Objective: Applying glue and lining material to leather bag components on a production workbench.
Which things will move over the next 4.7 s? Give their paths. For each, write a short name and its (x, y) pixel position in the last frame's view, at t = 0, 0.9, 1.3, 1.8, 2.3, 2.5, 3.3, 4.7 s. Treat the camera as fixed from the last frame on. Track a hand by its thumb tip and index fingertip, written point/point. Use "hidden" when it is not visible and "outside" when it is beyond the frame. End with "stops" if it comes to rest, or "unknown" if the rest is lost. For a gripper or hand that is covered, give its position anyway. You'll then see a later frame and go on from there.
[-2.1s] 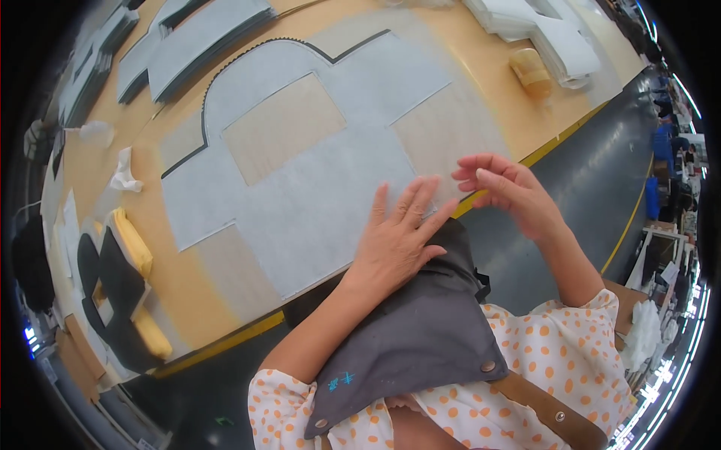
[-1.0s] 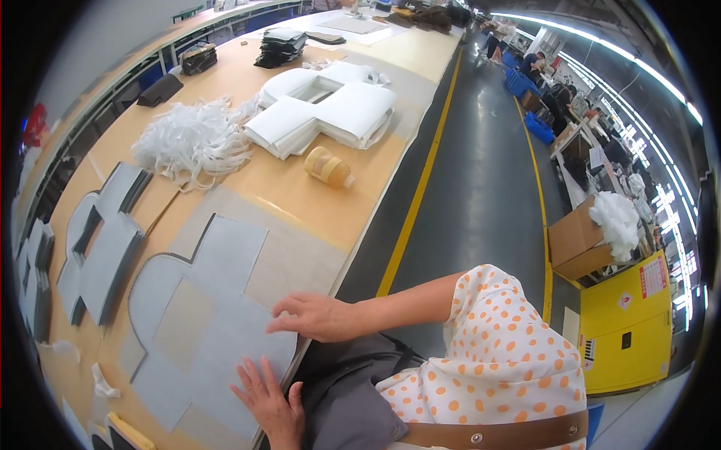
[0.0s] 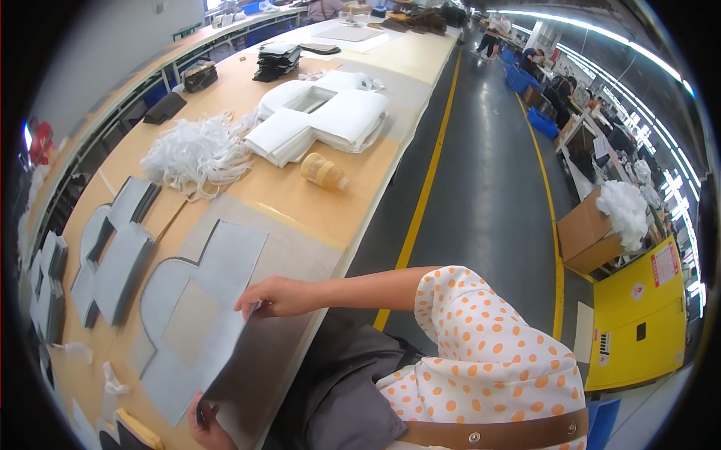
grey bag panel with window cutout: (220, 341) (168, 340) (237, 388) (270, 381) stops
left hand: (202, 403)/(196, 395) (161, 407)/(153, 397) outside/(255, 442) outside/(292, 431) (263, 420)/(227, 406) (273, 421)/(233, 407) (243, 349)/(242, 297) (230, 391)/(227, 377)
right hand: (257, 323)/(242, 316) (217, 282)/(202, 283) (324, 344)/(296, 343) (350, 335)/(324, 348) (304, 317)/(279, 293) (307, 330)/(276, 304) (229, 207)/(221, 183) (180, 4)/(174, 7)

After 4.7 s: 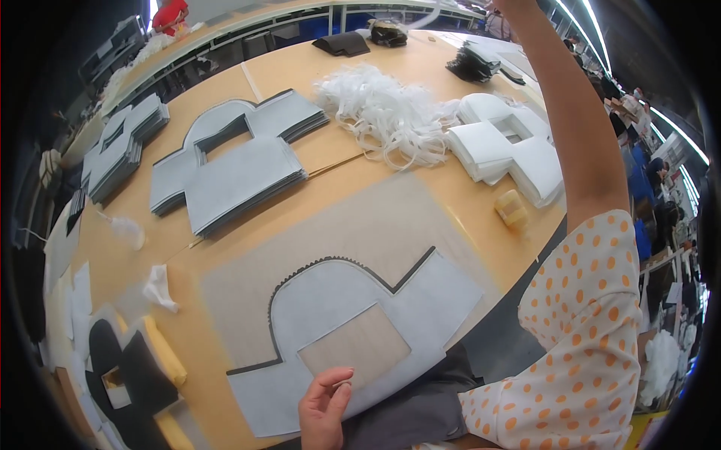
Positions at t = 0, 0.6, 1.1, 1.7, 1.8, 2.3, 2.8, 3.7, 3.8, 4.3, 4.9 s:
white tape strip: (428, 18) (603, 3) (645, 45) (450, 336) (429, 351) (413, 377) (394, 393) (328, 313) (327, 310) (316, 293) (307, 277)
left hand: (348, 387)/(349, 371) (421, 247)/(404, 194) (514, 316)/(511, 247) (370, 433)/(371, 406) (357, 432)/(356, 408) (378, 395)/(397, 385) (372, 402)/(387, 392) (318, 326)/(320, 323) (315, 323)/(316, 322) (300, 301)/(300, 302) (293, 287)/(285, 275)

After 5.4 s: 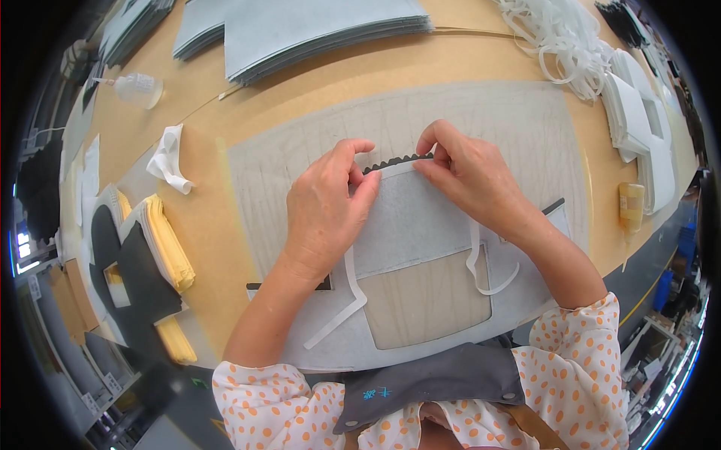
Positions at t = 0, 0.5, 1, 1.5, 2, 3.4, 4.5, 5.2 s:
white tape strip: (397, 170) (395, 171) (416, 166) (429, 163) (431, 162) (445, 165) (458, 166) (455, 166)
left hand: (371, 178)/(367, 156) (371, 180)/(364, 155) (392, 200)/(403, 175) (398, 203)/(408, 170) (429, 211)/(440, 173) (447, 226)/(465, 192) (442, 235)/(477, 209) (450, 261)/(486, 233)
right hand: (424, 164)/(431, 152) (422, 165)/(430, 150) (438, 186)/(442, 159) (486, 216)/(464, 207) (479, 220)/(457, 210) (490, 266)/(474, 249) (513, 275)/(521, 239) (515, 278)/(516, 249)

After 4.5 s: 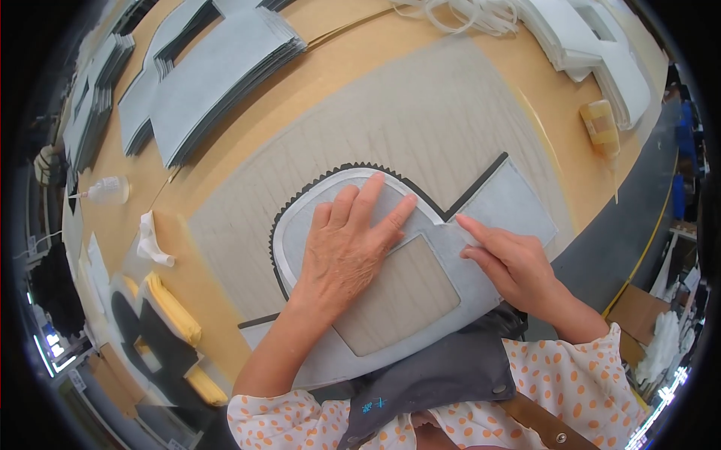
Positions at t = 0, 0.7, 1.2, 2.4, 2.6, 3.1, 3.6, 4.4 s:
white tape strip: (355, 173) (354, 172) (353, 174) (350, 173) (351, 173) (347, 174) (349, 174) (340, 172)
left hand: (388, 235)/(408, 200) (407, 256)/(429, 219) (406, 256)/(434, 227) (397, 253)/(429, 234) stops
right hand: (471, 253)/(464, 215) (479, 254)/(466, 225) (508, 227)/(494, 211) (493, 189)/(493, 169) (492, 188)/(492, 167) (506, 192)/(507, 174) (504, 201)/(501, 180) (450, 251)/(448, 229)

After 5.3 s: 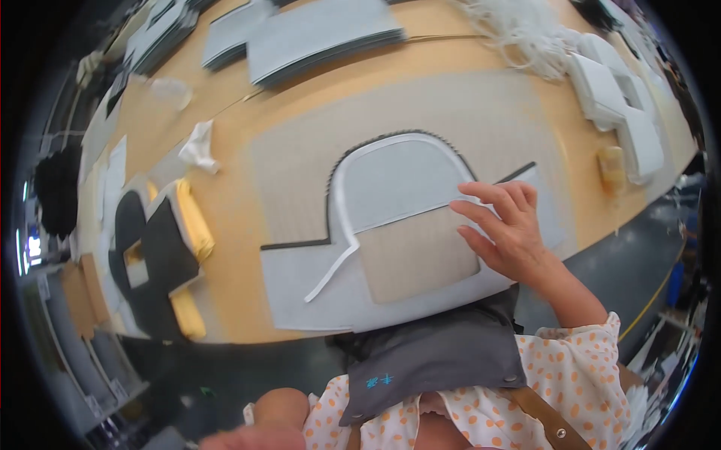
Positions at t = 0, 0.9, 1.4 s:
white tape strip: (400, 138) (390, 149) (380, 152)
right hand: (466, 228)/(460, 207) (384, 197)/(366, 168) (386, 203)/(361, 173)

